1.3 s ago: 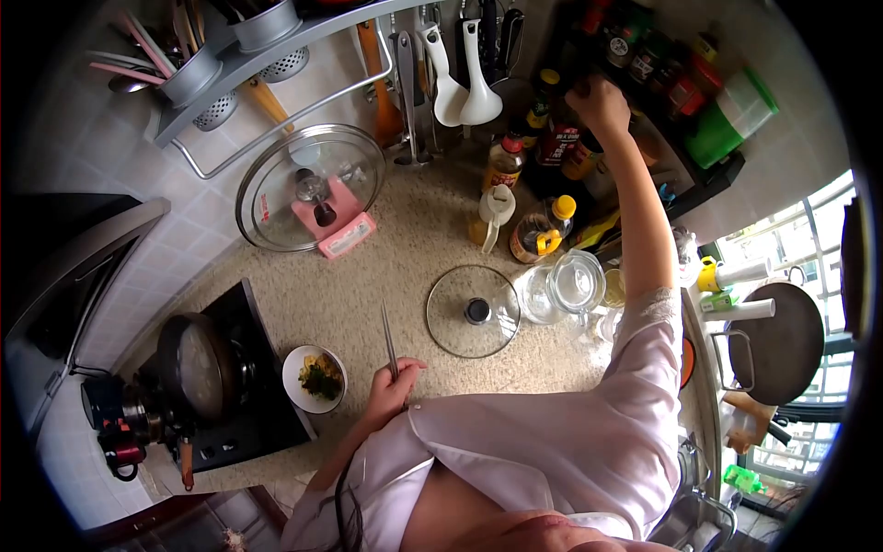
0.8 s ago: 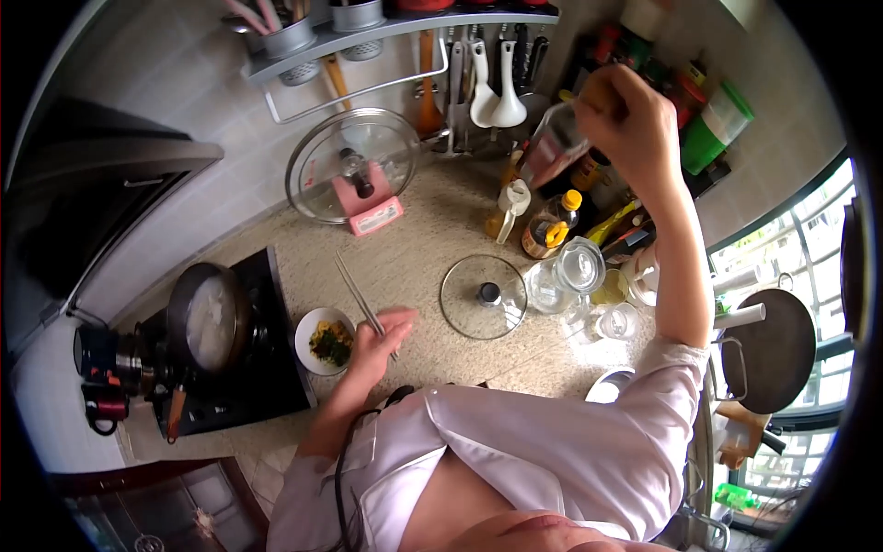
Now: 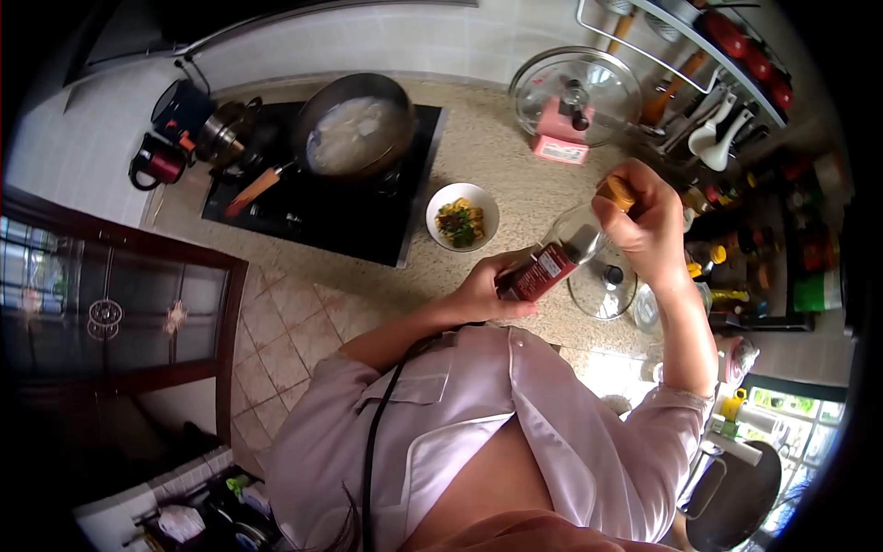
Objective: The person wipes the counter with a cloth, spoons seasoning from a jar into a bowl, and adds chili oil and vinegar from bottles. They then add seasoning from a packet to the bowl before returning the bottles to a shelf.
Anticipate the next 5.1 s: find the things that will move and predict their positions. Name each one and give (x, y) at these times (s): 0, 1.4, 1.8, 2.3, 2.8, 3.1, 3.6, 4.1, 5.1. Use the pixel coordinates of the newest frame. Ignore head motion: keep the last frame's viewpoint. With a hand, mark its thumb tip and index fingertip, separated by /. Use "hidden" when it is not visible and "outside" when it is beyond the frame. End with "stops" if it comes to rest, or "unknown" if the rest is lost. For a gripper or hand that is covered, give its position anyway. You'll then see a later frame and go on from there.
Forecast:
vinegar bottle with red label: (559, 257) (451, 274) (443, 262) (401, 272) stops
pair of metal chopsticks: (512, 264) hidden hidden (365, 255) (367, 251) (371, 248) stops
left hand: (534, 315)/(543, 260) (418, 315)/(436, 277) (420, 306)/(433, 273) (379, 299)/(391, 274) (379, 294)/(380, 273) (383, 290)/(386, 271) stops
right hand: (598, 205)/(604, 192) (497, 257)/(534, 242) (470, 255)/(481, 246) (493, 298)/(508, 302) (516, 312)/(528, 321) (519, 321)/(530, 330) (527, 330)/(537, 339) stops

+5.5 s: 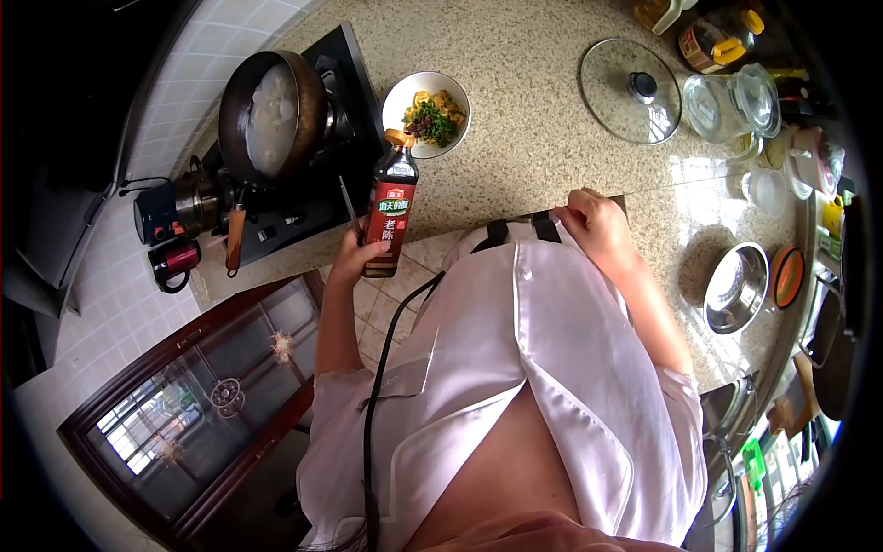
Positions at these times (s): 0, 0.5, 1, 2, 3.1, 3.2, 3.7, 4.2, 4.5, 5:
vinegar bottle with red label: (391, 208) (389, 207) (390, 206) (392, 207) (456, 143) (464, 145) (544, 142) (623, 223) (639, 247) (676, 225)
pair of metal chopsticks: (349, 208) (347, 209) (348, 206) (352, 205) (382, 162) (394, 156) hidden hidden hidden hidden
right hand: (561, 213)/(577, 217) (558, 210)/(574, 215) (562, 210)/(576, 211) (566, 207)/(581, 210) (465, 135)/(482, 66) (462, 107)/(488, 39) (596, 91)/(597, 64) (723, 252)/(708, 222) (714, 330)/(710, 305) (679, 379)/(680, 396)

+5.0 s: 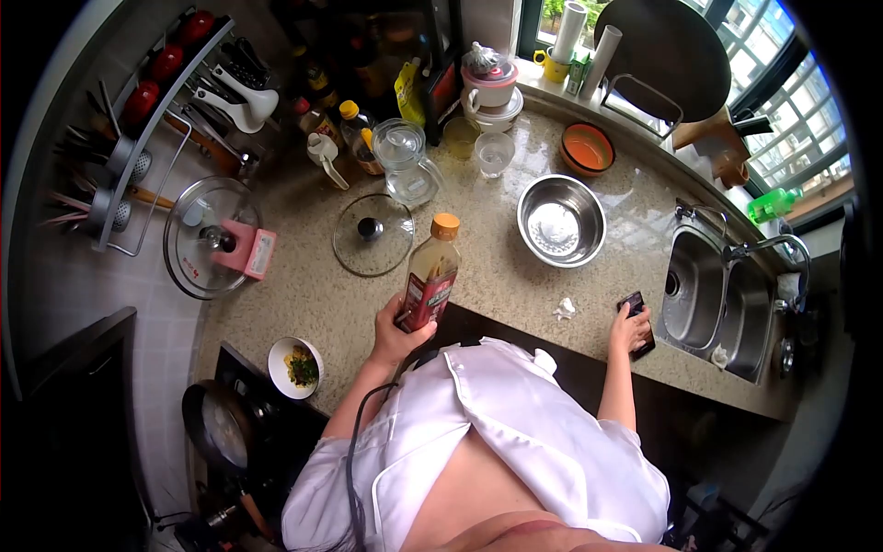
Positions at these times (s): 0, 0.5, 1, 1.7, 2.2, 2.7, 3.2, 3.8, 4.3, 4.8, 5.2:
vinegar bottle with red label: (430, 277) (469, 245) (447, 225) (312, 47) (335, 74) (340, 80) stops
pair of metal chopsticks: hidden hidden hidden (330, 246) (331, 249) (332, 247) (333, 249) (355, 260) (353, 260) (362, 265) (357, 256)
left hand: (433, 326)/(422, 296) (476, 285)/(466, 253) (448, 264)/(436, 218) (356, 242)/(358, 223) (356, 245)/(357, 227) (357, 243)/(356, 225) (360, 247)/(357, 226) (379, 263)/(380, 239) (381, 262)/(380, 238) (387, 267)/(390, 246) (382, 258)/(386, 238)
right hand: (625, 306)/(646, 308) (622, 208)/(632, 197) (444, 160)/(450, 135) (291, 26)/(300, 13) (316, 51)/(316, 42) (323, 63)/(321, 55) (317, 45)/(316, 39) (396, 45)/(420, 54) (423, 30)/(412, 42) (432, 114)/(416, 134) (416, 167)/(418, 178)

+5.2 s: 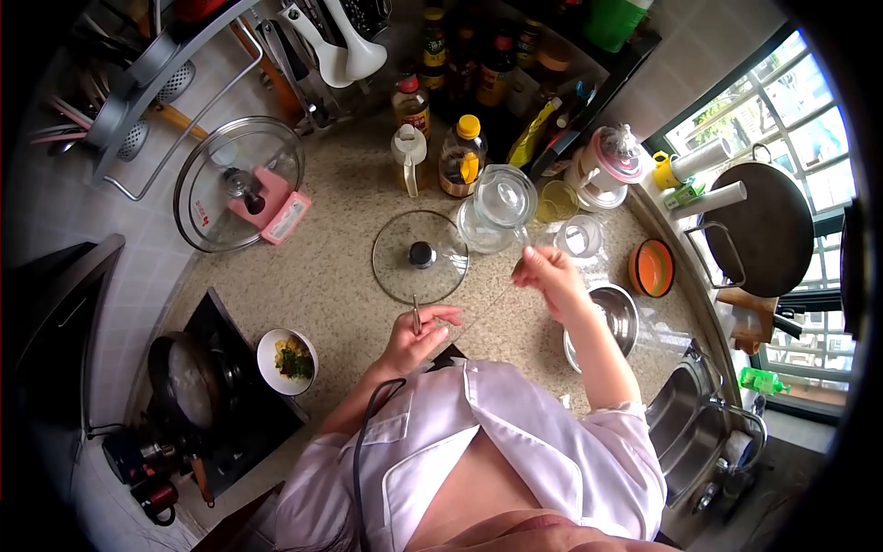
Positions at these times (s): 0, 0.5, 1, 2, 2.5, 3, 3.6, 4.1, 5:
pair of metal chopsticks: (417, 316) (405, 306) (373, 272) (348, 396) (330, 427) (287, 452) (254, 474) (259, 479) (254, 485)
yellow seasoning pouch: (534, 134) (523, 147) (544, 86) (418, 377) (373, 423) (307, 447) (275, 460) (285, 454) (285, 452)
left hand: (444, 334)/(455, 310) (436, 321)/(442, 299) (414, 274)/(415, 255) (411, 391)/(404, 374) (373, 441)/(367, 424) (299, 451)/(298, 445) (265, 457)/(267, 454) (272, 458)/(274, 456) (271, 458)/(267, 450)
right hand: (525, 256)/(519, 266) (539, 126)/(530, 117) (566, 58)/(570, 45) (436, 338)/(463, 317) (374, 370)/(397, 368) (296, 413)/(315, 418) (276, 449)/(269, 439) (286, 443)/(282, 428) (297, 410)/(292, 412)

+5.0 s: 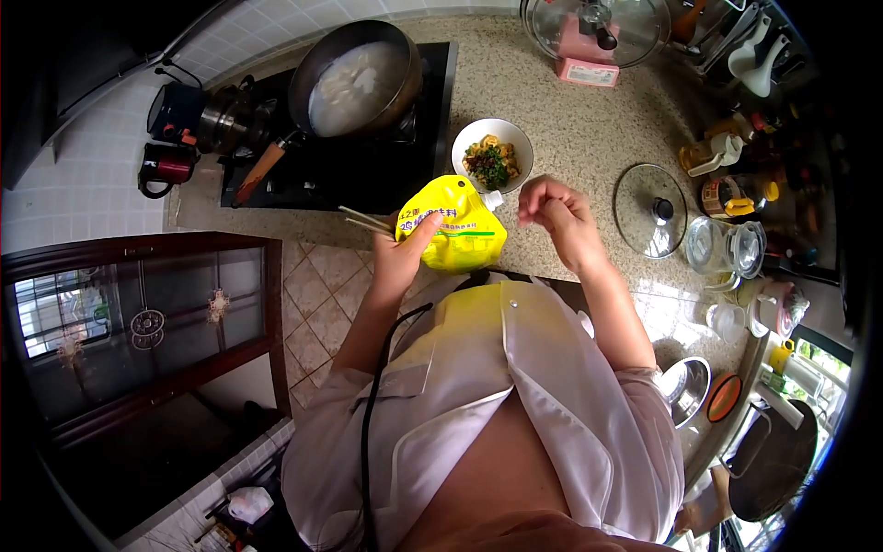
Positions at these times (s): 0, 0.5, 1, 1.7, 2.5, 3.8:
pair of metal chopsticks: (370, 222) (331, 202) (357, 207) (388, 213) (422, 196) (438, 203)
yellow seasoning pouch: (453, 225) (437, 221) (440, 200) (413, 184) (433, 184) (443, 192)
left hand: (438, 215)/(439, 204) (420, 218)/(415, 198) (449, 264)/(439, 230) (416, 231)/(403, 210) (425, 226)/(412, 205) (427, 229)/(411, 205)
right hand: (535, 203)/(529, 199) (461, 268)/(457, 231) (453, 259)/(445, 228) (492, 250)/(494, 246) (518, 255)/(518, 251) (526, 259)/(526, 256)

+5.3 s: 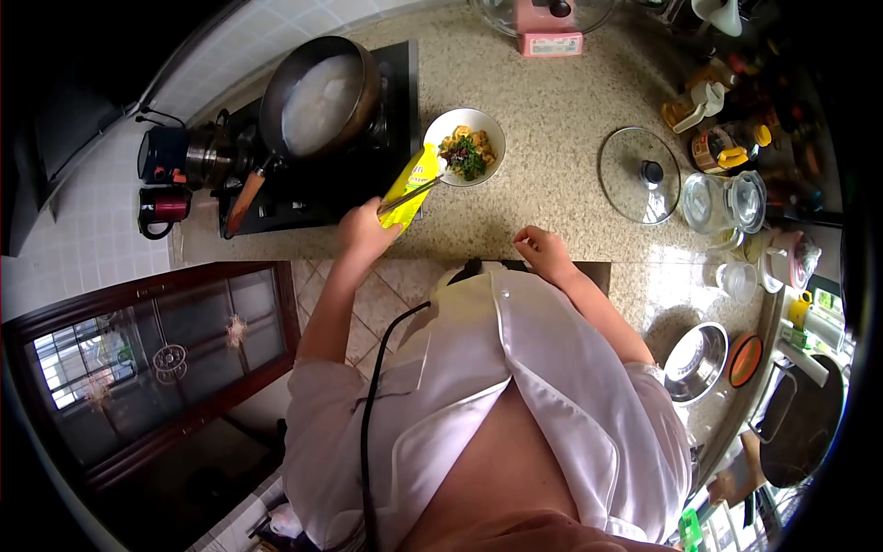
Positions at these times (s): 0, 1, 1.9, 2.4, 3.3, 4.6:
pair of metal chopsticks: (410, 196) (391, 196) (351, 201) (364, 196) (394, 198) hidden
yellow seasoning pouch: (410, 188) (406, 193) (403, 205) (417, 202) (449, 201) (498, 219)
small white pouch cap: hidden hidden (505, 188) (458, 167) (500, 182) (554, 219)
left hand: (399, 226)/(382, 206) (401, 230)/(388, 209) (410, 251)/(413, 213) (418, 254)/(427, 209) (440, 253)/(447, 201) (467, 253)/(478, 226)
right hand: (517, 246)/(518, 242) (520, 241)/(521, 238) (502, 197)/(501, 184) (462, 178)/(458, 158) (498, 185)/(506, 190) (553, 216)/(554, 224)

